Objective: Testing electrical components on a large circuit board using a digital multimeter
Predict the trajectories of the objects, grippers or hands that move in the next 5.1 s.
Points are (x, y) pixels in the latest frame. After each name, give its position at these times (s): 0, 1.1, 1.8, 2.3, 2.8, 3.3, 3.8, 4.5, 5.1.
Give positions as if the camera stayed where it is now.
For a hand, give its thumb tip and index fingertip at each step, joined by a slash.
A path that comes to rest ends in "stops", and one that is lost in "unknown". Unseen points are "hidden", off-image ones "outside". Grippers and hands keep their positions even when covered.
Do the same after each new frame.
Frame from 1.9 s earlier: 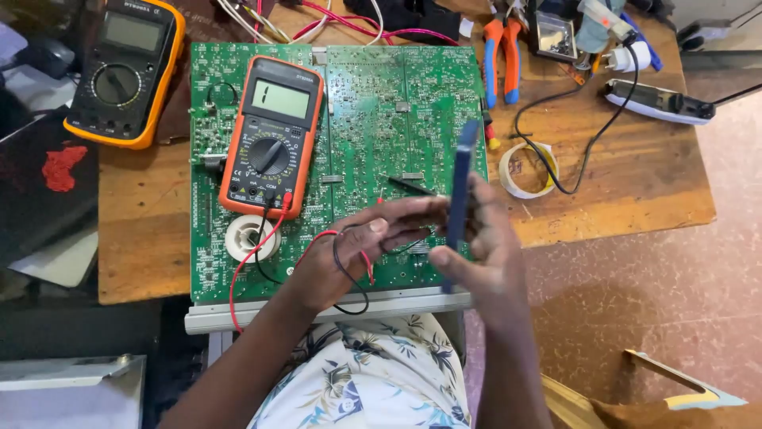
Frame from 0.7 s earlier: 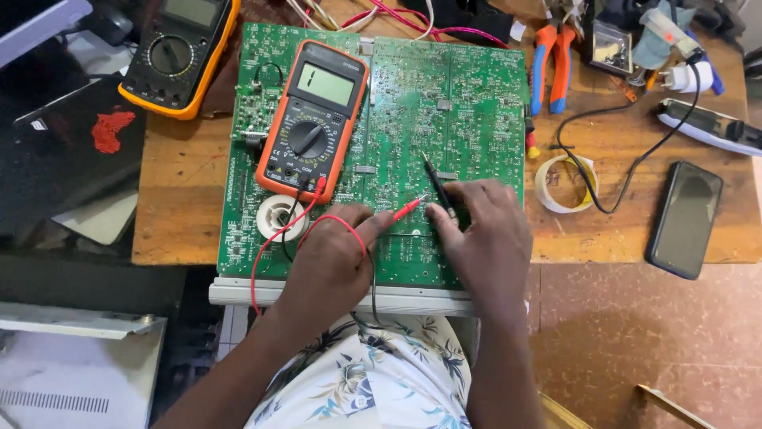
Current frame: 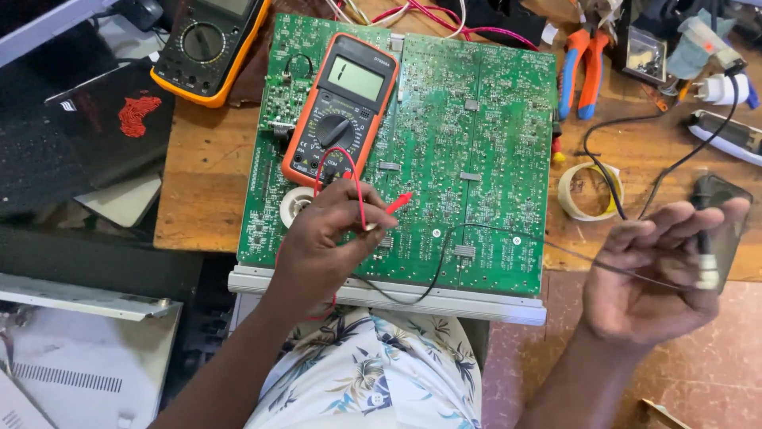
red multimeter probe: (388, 210) (371, 212) (383, 205) stops
black multimeter probe: (704, 244) (463, 215) (460, 196) (454, 192) (453, 191) (455, 193) (454, 196) (468, 189) (457, 190)
left hand: (384, 230)/(395, 223) (395, 206)/(408, 190) (394, 197)/(405, 191) (396, 198)/(406, 199) (396, 198)/(406, 196) (397, 198)/(406, 194) (398, 196)/(408, 197) stops
right hand: (691, 271)/(745, 212) (445, 212)/(439, 201) (447, 195)/(450, 190) (442, 191)/(446, 184) (440, 194)/(443, 185) (444, 194)/(443, 187) (442, 198)/(443, 189) (463, 190)/(460, 180) (450, 192)/(451, 186)

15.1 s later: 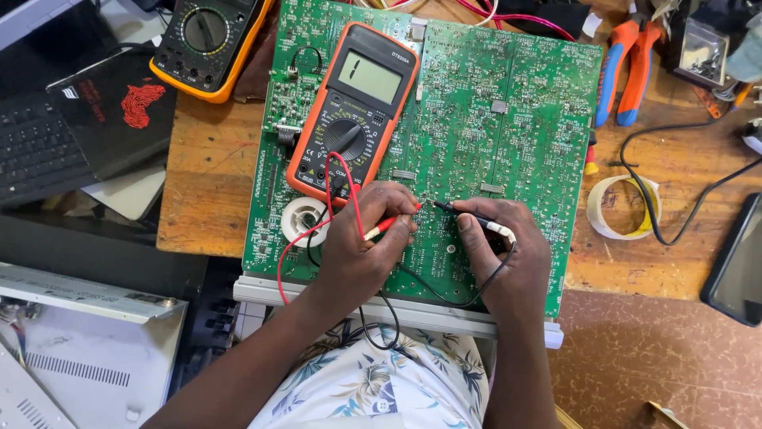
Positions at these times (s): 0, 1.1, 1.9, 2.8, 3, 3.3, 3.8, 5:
red multimeter probe: (389, 223) (386, 222) (376, 246) (380, 244) (381, 244) (381, 244) (381, 243) (366, 252)
black multimeter probe: (475, 218) (482, 219) (466, 225) (465, 225) (465, 226) (465, 226) (467, 226) (504, 265)
left hand: (405, 217)/(412, 216) (404, 211)/(408, 212) (394, 238)/(403, 232) (396, 238)/(406, 232) (397, 236)/(407, 230) (398, 236)/(408, 231) (396, 238)/(407, 230) (399, 242)/(411, 239)
right hand: (461, 217)/(458, 206) (472, 214)/(464, 205) (452, 222)/(450, 216) (453, 223)/(453, 218) (454, 223)/(453, 218) (455, 221)/(454, 216) (457, 223)/(454, 219) (482, 266)/(480, 241)

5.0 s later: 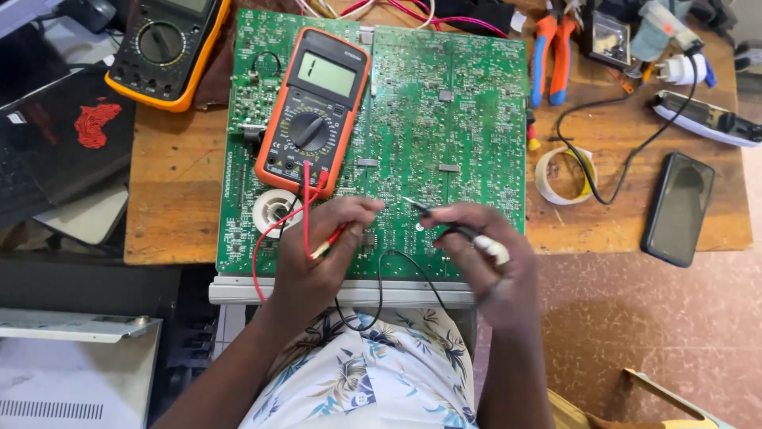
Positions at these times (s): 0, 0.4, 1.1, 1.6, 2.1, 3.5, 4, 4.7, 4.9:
red multimeter probe: (336, 235) (350, 257) (351, 248) (350, 246) (385, 269) (395, 160) stops
black multimeter probe: (462, 230) (360, 269) (359, 261) (357, 260) (411, 265) (467, 182) (472, 183) stops
left hand: (365, 222)/(377, 217) (385, 242)/(393, 236) (379, 235)/(388, 220) (379, 232)/(384, 219) (408, 254)/(418, 215) (406, 162)/(419, 159) (408, 164)/(418, 161) (413, 156)/(425, 155) (414, 157)/(426, 156)
right hand: (443, 234)/(439, 212) (509, 214)/(503, 210) unknown

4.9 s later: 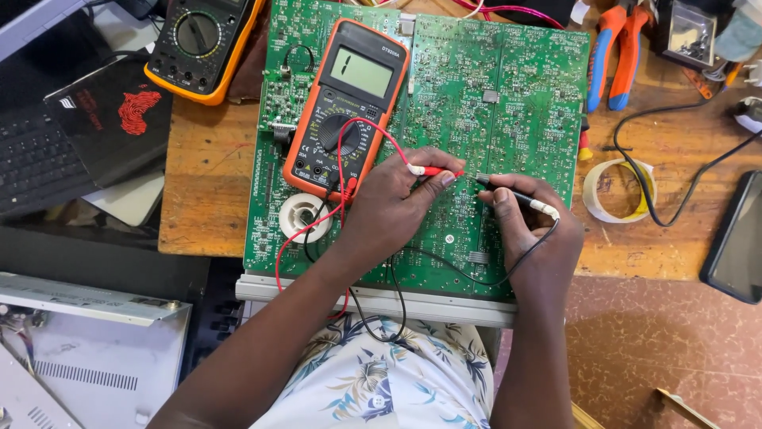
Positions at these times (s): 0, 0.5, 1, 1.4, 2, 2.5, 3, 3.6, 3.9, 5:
red multimeter probe: (433, 170) (436, 169) (434, 169) (438, 173) (438, 173) (438, 174) (437, 174) (437, 174) (437, 174) (420, 201)
black multimeter probe: (519, 198) (514, 194) (523, 194) (517, 195) (521, 194) (520, 195) (522, 196) (522, 196) (522, 199) (532, 245)
left hand: (453, 167)/(466, 166) (454, 169)/(467, 167) (454, 166)/(466, 161) (458, 168)/(469, 164) (456, 170)/(465, 167) (456, 172)/(466, 167) (455, 174)/(465, 170) (457, 174)/(467, 171) (455, 173)/(467, 170) (444, 204)/(452, 200)
right hand: (499, 188)/(493, 178) (492, 185)/(488, 177) (505, 185)/(498, 178) (499, 184)/(494, 177) (502, 183)/(497, 175) (502, 184)/(497, 176) (502, 185)/(497, 177) (502, 184)/(496, 177) (503, 188)/(497, 184) (512, 234)/(508, 232)

